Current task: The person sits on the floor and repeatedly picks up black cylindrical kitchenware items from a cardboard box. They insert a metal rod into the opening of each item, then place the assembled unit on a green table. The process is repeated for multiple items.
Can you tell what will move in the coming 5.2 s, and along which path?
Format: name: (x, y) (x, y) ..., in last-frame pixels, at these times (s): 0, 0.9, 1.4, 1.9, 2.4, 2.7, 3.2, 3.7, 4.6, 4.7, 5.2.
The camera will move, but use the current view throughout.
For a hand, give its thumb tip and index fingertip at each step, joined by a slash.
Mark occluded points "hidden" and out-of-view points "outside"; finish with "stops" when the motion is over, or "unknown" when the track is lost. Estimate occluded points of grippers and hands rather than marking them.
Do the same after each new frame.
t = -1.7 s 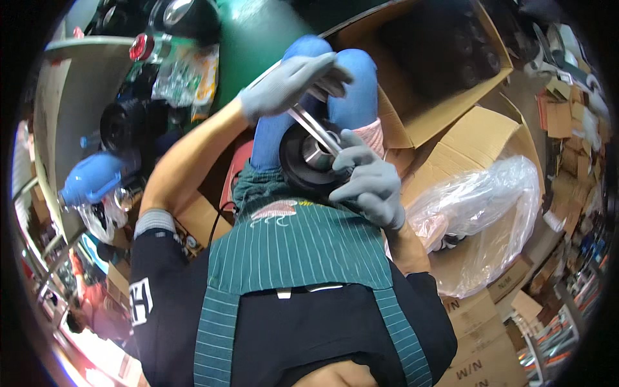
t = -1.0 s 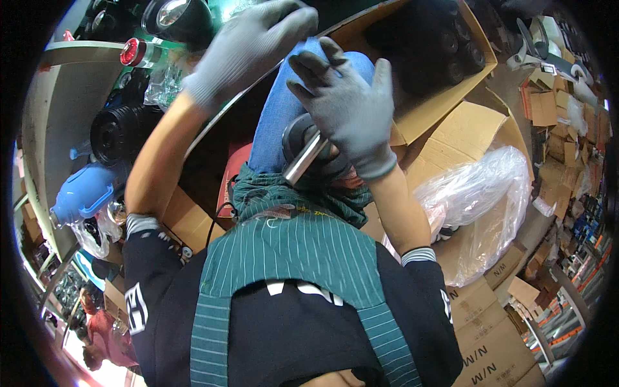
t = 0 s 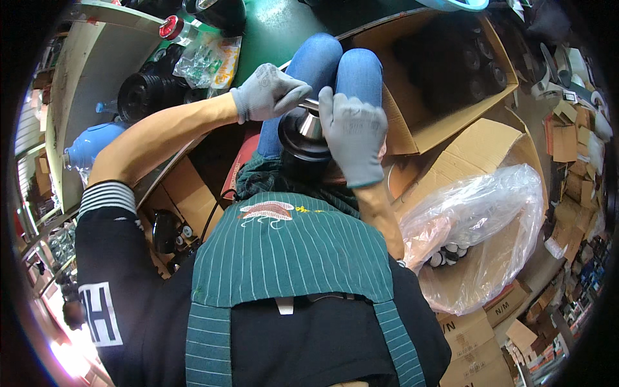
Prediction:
metal T-handle wrench: (309, 108) (273, 35) stops
black thermos jug: (306, 147) (313, 137) (285, 18) hidden outside outside hidden hidden hidden hidden hidden
black thermos jug: hidden outside outside outside outside outside (293, 15) (331, 77) (290, 97) (297, 85) (306, 78)
black round base cap: hidden hidden hidden hidden hidden hidden hidden hidden (465, 43) (432, 20) (360, 66)
left hand: (303, 90)/(290, 96) (274, 48)/(266, 56) (242, 63)/(223, 34) unknown
right hand: (320, 97)/(336, 113) (314, 166)/(342, 117) (377, 17)/(345, 14) (331, 83)/(314, 82) (341, 84)/(315, 92) (327, 68)/(309, 70) (312, 70)/(328, 36) (372, 117)/(384, 98) (453, 46)/(467, 45) (429, 44)/(439, 32) (354, 119)/(360, 71)

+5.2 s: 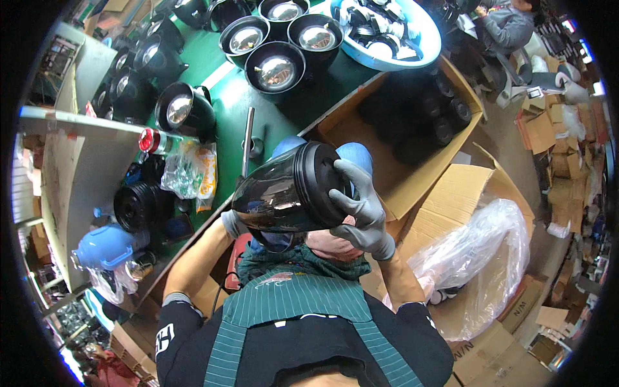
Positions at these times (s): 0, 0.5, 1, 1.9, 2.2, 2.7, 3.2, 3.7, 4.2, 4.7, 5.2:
metal T-handle wrench: (249, 143) (249, 143) (249, 143) (249, 143) (249, 143) (249, 143) (249, 143) (255, 131) (311, 213) (301, 211) (306, 221)
black thermos jug: (280, 192) (278, 209) (269, 219) (263, 224) (255, 241) (270, 258) (298, 245) (305, 242) stops
black round base cap: (324, 185) (337, 199) (350, 188) (349, 195) (333, 207) (346, 235) (357, 212) (309, 213) (319, 230) (289, 229) (311, 237)
left hand: (266, 182)/(288, 184) (252, 192)/(267, 182) (257, 206)/(250, 177) (238, 194)/(246, 176) (240, 211)/(242, 191) (251, 229)/(257, 207) (275, 233)/(274, 210) (255, 152)/(249, 132) (308, 237)/(312, 193) (364, 262)/(368, 214) (297, 239)/(295, 198)
right hand: (326, 233)/(324, 198) (348, 233)/(339, 200) (363, 179)/(333, 170) (350, 193)/(330, 181) (335, 212)/(328, 172) (340, 202)/(319, 200) (356, 200)/(341, 185) (334, 186)/(330, 164) (341, 167)/(326, 157) (281, 160)/(265, 160) (331, 168)/(311, 160)

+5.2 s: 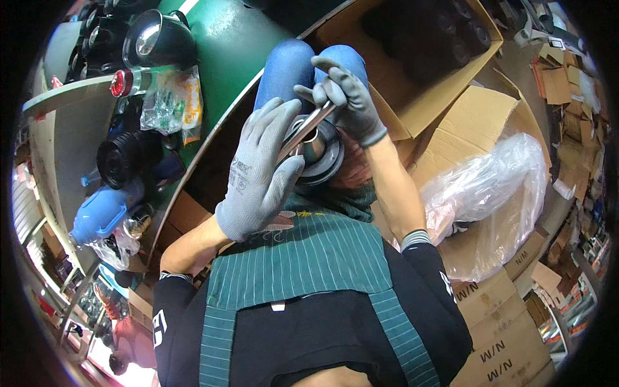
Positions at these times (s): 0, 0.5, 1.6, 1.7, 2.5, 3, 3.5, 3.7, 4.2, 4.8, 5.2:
metal T-handle wrench: (308, 134) (294, 128) (229, 50) (235, 51) (240, 60) (223, 53) (224, 47) stops
black thermos jug: (314, 166) (314, 166) (310, 168) (321, 151) outside outside stops
black thermos jug: hidden hidden hidden hidden hidden hidden hidden hidden (295, 127) (227, 119) (253, 154)
black round base cap: (315, 155) (300, 162) (313, 160) (330, 144) hidden hidden hidden hidden hidden hidden hidden
left hand: (296, 157)/(292, 105) (332, 72)/(332, 110) (232, 68)/(225, 67) (234, 75)/(213, 64) outside outside unknown
right hand: (337, 71)/(310, 63) (316, 204)/(327, 205) (310, 207)/(320, 142) (314, 202)/(344, 129) (244, 53)/(246, 58) (225, 53)/(228, 53) (214, 42)/(210, 11) (175, 14)/outside (330, 211)/(348, 204) (406, 63)/(416, 66) (410, 75)/(429, 73)

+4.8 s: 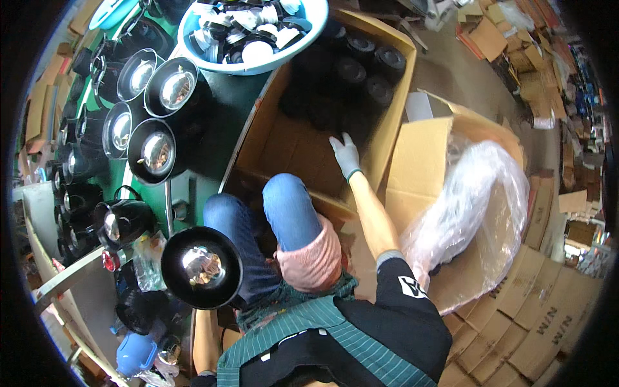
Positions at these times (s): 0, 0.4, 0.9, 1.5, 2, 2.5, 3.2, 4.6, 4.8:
metal T-handle wrench: (171, 206) (171, 206) (171, 206) (171, 206) (171, 206) (171, 206) (171, 206) (250, 279) (239, 271)
black thermos jug: (202, 268) (236, 289) (234, 241) (240, 278) (221, 296) (233, 302) (264, 277) (246, 312) (246, 312)
black round base cap: hidden hidden (265, 200) (270, 274) (274, 253) (298, 260) (286, 226) (263, 293) (241, 295)
left hand: (207, 260)/(208, 248) (221, 271)/(224, 261) (228, 249)/(231, 236) (245, 263)/(253, 245) (191, 290)/(192, 256) (192, 299)/(198, 270) (254, 281)/(239, 267) (264, 313)/(226, 285) (313, 313)/(270, 286)
right hand: (333, 138)/(345, 133) (349, 133)/(367, 120) (288, 230)/(272, 176) (293, 305)/(264, 280) (281, 282)/(273, 230) (282, 259)/(274, 229) (277, 229)/(257, 207) (246, 228)/(228, 225) (215, 234)/(200, 239)

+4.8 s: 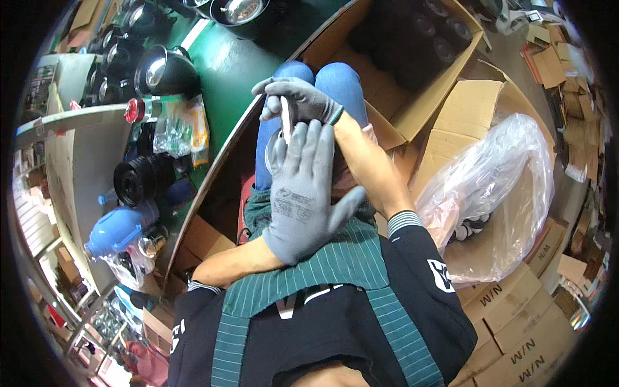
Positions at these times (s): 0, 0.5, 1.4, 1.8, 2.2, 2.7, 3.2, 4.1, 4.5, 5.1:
metal T-handle wrench: (287, 121) (284, 145) (295, 116) (231, 85) stops
black thermos jug: (278, 155) (278, 155) (278, 155) (309, 164) (312, 119) (127, 32) (172, 4) outside hidden hidden
black thermos jug: hidden hidden hidden hidden (142, 10) (142, 10) (142, 10) (136, 15) (98, 30) (300, 119)
black round base cap: (277, 150) (290, 166) (294, 152) (309, 152) (369, 84) hidden hidden hidden hidden hidden
left hand: (352, 190)/(325, 127) (262, 84)/(294, 109) (311, 63)/(328, 74) (232, 100)/(232, 108) (248, 155)/(224, 123) (128, 62)/(95, 60) (173, 6)/outside (142, 29)/(139, 19) (93, 69)/(89, 57) (239, 139)/(232, 104)
right hand: (272, 87)/(252, 92) (346, 191)/(335, 190) (296, 213)/(290, 179) (315, 195)/(320, 133) (369, 127)/(372, 87) (238, 24)/(223, 36) (330, 85)/(308, 88) (307, 98)/(294, 96) (166, 45)/(127, 9) (339, 153)/(356, 116)

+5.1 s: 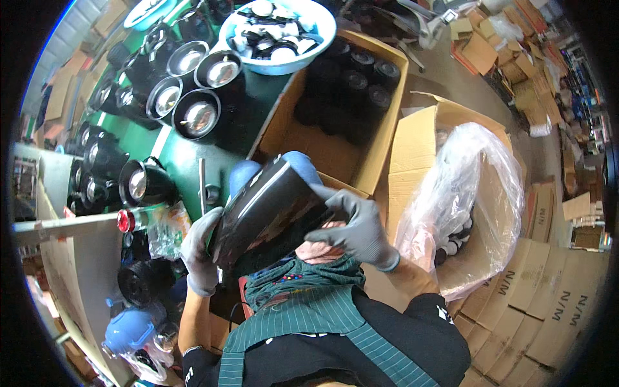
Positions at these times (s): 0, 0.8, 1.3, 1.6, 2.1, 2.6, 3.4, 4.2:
black thermos jug: (269, 217) (241, 241) (245, 207) (251, 211) (255, 221) (251, 228) (259, 234) (252, 244)
black round base cap: hidden hidden (270, 150) (273, 182) (293, 194) (296, 205) (311, 212) (303, 230)
left hand: (226, 240)/(213, 213) (241, 233)/(244, 226) (251, 223)/(255, 214) (253, 225)/(259, 215) (239, 225)/(228, 205) (230, 230)/(227, 211) (226, 240)/(224, 220) (226, 232)/(225, 214)
right hand: (306, 234)/(312, 200) (336, 129)/(346, 113) (284, 182)/(271, 143) (293, 224)/(273, 183) (317, 199)/(294, 189) (313, 245)/(291, 172) (313, 198)/(295, 171) (307, 258)/(296, 178)

